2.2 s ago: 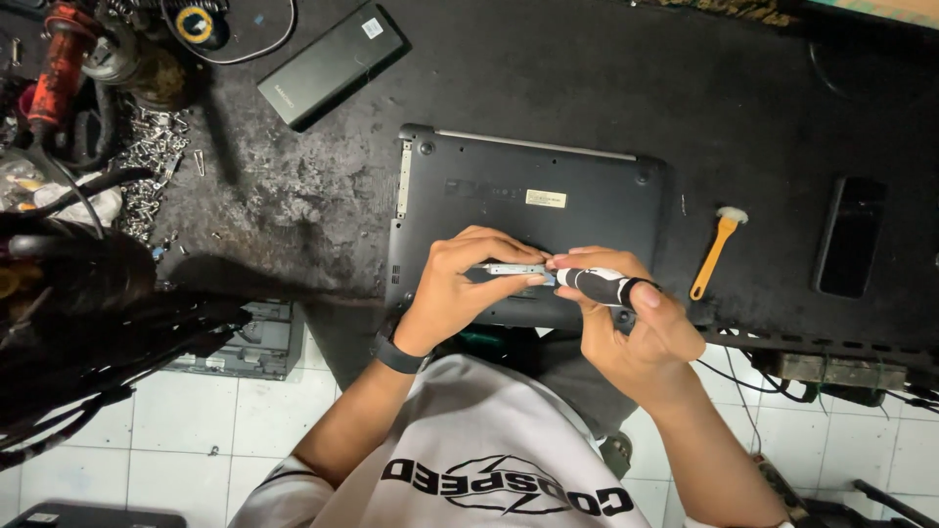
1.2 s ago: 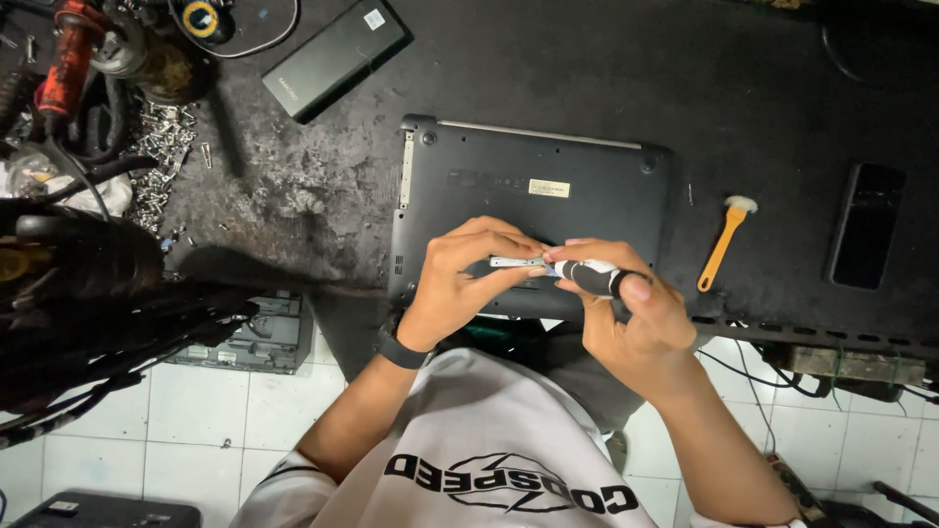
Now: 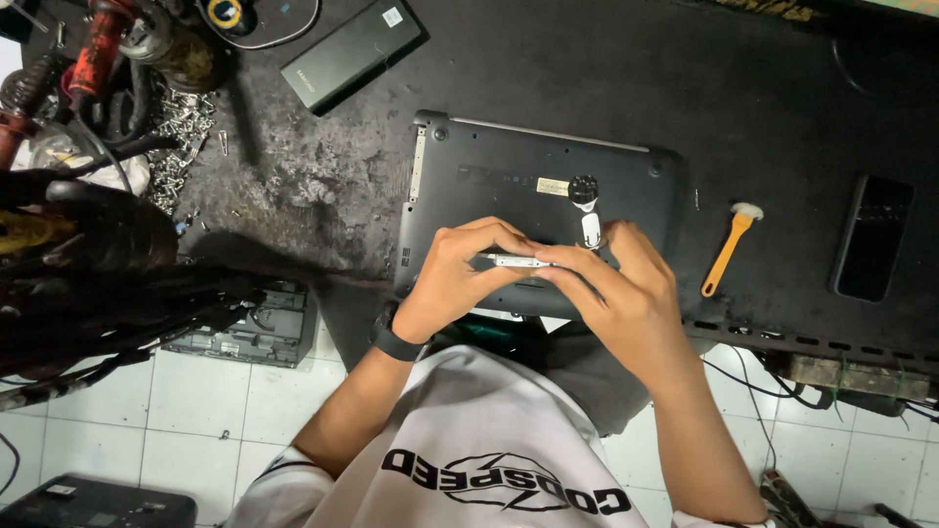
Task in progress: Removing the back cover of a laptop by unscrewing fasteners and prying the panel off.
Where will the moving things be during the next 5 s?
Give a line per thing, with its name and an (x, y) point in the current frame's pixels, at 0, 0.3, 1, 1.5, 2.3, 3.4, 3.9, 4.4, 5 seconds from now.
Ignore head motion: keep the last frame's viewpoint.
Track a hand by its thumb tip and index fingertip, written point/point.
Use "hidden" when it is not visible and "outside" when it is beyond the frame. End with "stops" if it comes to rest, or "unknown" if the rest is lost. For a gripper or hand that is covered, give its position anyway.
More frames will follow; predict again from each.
silver optical disc drive: (518, 261) (516, 260) (528, 259) (582, 76) (583, 63) stops
black and white screwdriver: (588, 219) (582, 219) (587, 214) (635, 69) (667, 65) (743, 159) (747, 156) (738, 155) (731, 154)
left hand: (535, 266)/(532, 257) (537, 264)/(531, 255) (536, 266)/(524, 253) (495, 232)/(496, 203) (495, 228)/(501, 208) (495, 220)/(500, 208) stops
right hand: (549, 262)/(543, 250) (550, 258)/(544, 251) (554, 263)/(554, 247) (610, 101)/(616, 109) (643, 118)/(637, 78) (712, 154)/(807, 150) (716, 148)/(813, 145) (709, 150)/(806, 142) (689, 147)/(791, 144)

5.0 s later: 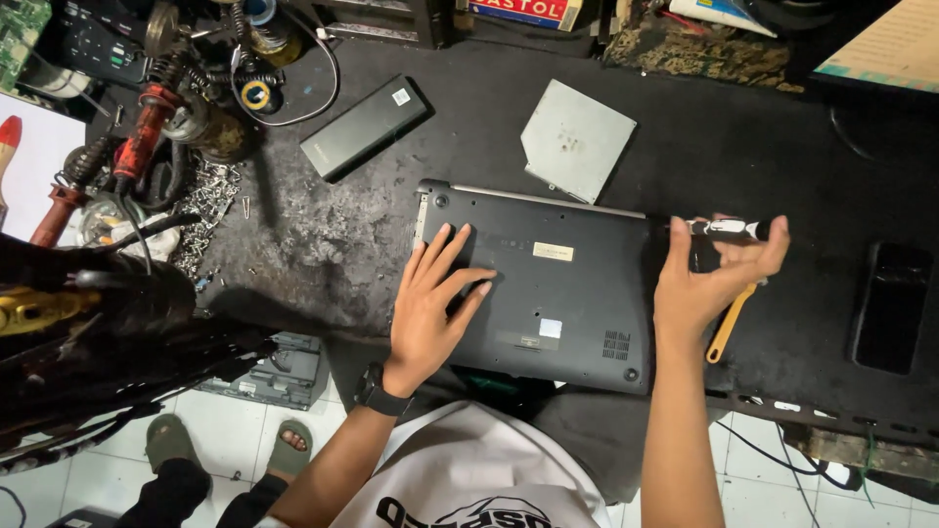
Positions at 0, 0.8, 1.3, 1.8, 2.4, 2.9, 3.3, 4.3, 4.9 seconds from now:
black and white screwdriver: (725, 227) (723, 229) (710, 227) (713, 218) (589, 205) (583, 204) (596, 206) (589, 205) (587, 209)
left hand: (485, 285)/(494, 276) (485, 285)/(494, 276) (488, 284)/(494, 275) (488, 287)/(493, 277) (493, 292)/(495, 261) (520, 293)/(519, 238) (520, 294)/(519, 241) (510, 284)/(518, 257) (510, 284)/(518, 259)
right hand: (684, 219)/(781, 222) (692, 226)/(781, 221) (678, 224)/(765, 219) (691, 219)/(759, 202) (566, 210)/(616, 180) (562, 215)/(601, 185) (577, 215)/(624, 183) (564, 214)/(616, 181) (568, 221)/(615, 186)

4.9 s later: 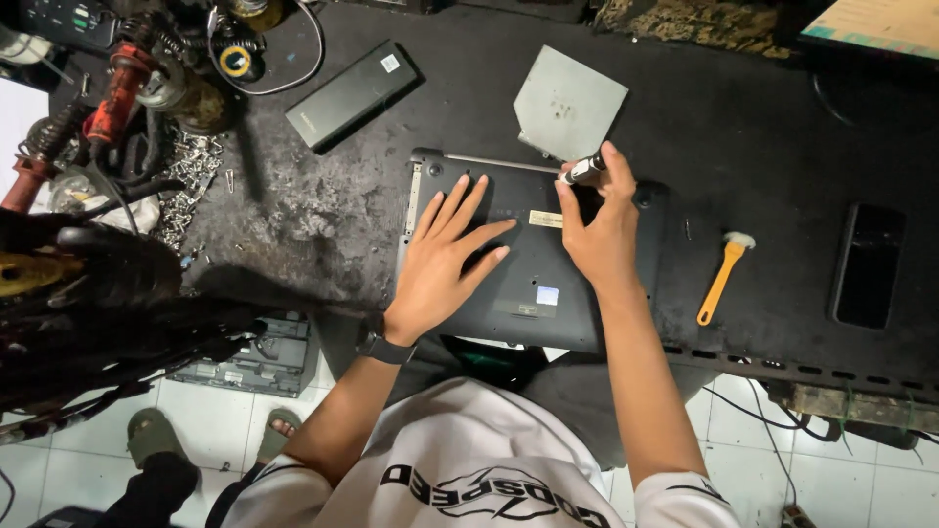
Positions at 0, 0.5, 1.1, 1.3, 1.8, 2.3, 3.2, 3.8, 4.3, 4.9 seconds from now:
black and white screwdriver: (582, 170) (581, 171) (582, 172) (595, 172) (616, 174) (490, 139) (460, 155) (466, 156) (467, 148) (446, 115)
left hand: (507, 248)/(514, 223) (507, 248)/(514, 223) (505, 248)/(512, 223) (504, 247)/(512, 222) (500, 247)/(508, 221) (495, 248)/(502, 229) (492, 262)/(480, 211) stops
right hand: (562, 185)/(611, 145) (553, 186)/(610, 144) (560, 184)/(610, 146) (569, 180)/(628, 149) (586, 178)/(668, 160) (470, 157)/(507, 104) (448, 181)/(450, 136) (460, 167)/(454, 125) (464, 167)/(466, 118) (435, 136)/(461, 75)

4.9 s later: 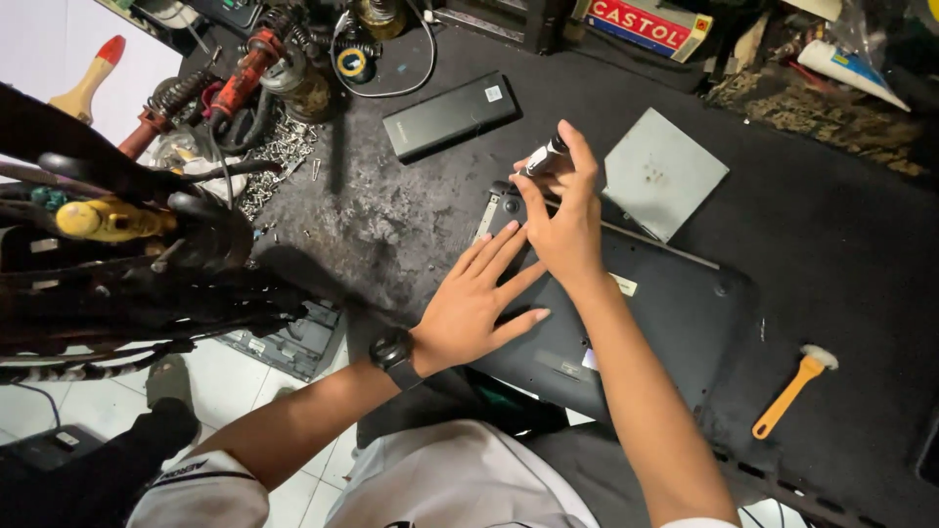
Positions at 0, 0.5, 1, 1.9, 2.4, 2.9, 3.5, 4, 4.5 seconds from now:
black and white screwdriver: (541, 158) (513, 171) (510, 170) (712, 184) (637, 347) (601, 352) stops
right hand: (525, 176)/(568, 124) (500, 190)/(516, 144) (496, 190)/(511, 142) (673, 180)/(808, 185) (612, 346)/(690, 340) (580, 347)/(611, 341) (580, 339)/(612, 347) (585, 344)/(610, 349) (584, 341)/(609, 337)

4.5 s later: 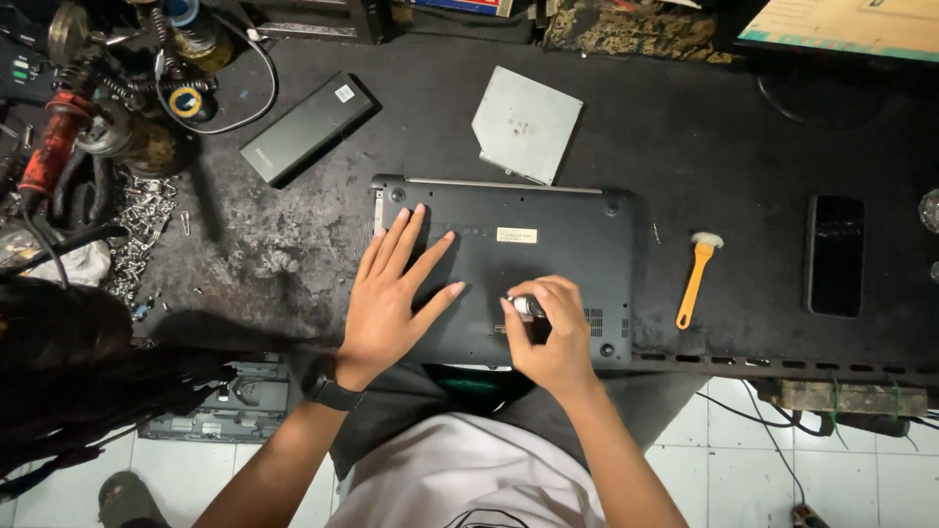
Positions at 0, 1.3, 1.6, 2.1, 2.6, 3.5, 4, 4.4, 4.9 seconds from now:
black and white screwdriver: (524, 307) (528, 309) (691, 324) (686, 312) (655, 306) (716, 350) (673, 370) (662, 367) (604, 368)
right hand: (505, 301)/(520, 288) (510, 308)/(527, 301) (664, 310)/(758, 329) (659, 308)/(735, 308) (628, 302)/(684, 289) (687, 340)/(771, 351) (643, 368)/(722, 369) (636, 369)/(703, 361) (584, 369)/(643, 363)

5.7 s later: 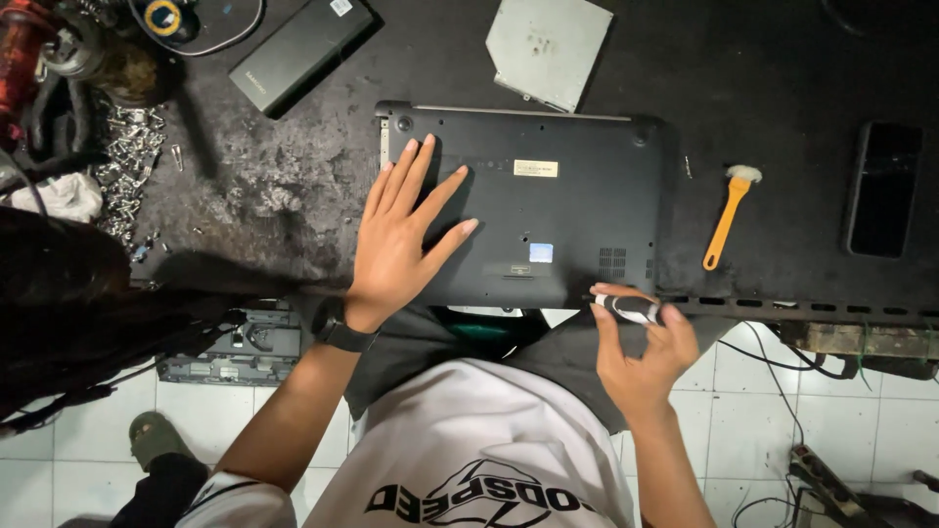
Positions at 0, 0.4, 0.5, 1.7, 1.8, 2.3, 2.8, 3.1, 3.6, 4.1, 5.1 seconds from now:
black and white screwdriver: (627, 307) (527, 294) (520, 292) (502, 292) (497, 284) (399, 288) (378, 295) (379, 293) (396, 160) (372, 198) (369, 198)
left hand: (474, 221)/(466, 171) (473, 219)/(465, 171) (473, 219)/(466, 171) (403, 291)/(424, 187) (375, 301)/(415, 194) (370, 301)/(412, 162) (367, 295)/(405, 150) (367, 292)/(402, 149) (369, 302)/(401, 151) (373, 300)/(397, 151) (373, 302)/(400, 160)
right hand: (598, 308)/(669, 300) (503, 298)/(553, 275) (498, 299)/(542, 272) (490, 304)/(503, 288) (478, 299)/(519, 266) (395, 297)/(404, 268) (388, 299)/(355, 295) (383, 303)/(358, 297) (383, 186)/(410, 115) (372, 210)/(358, 187) (368, 213)/(344, 180)

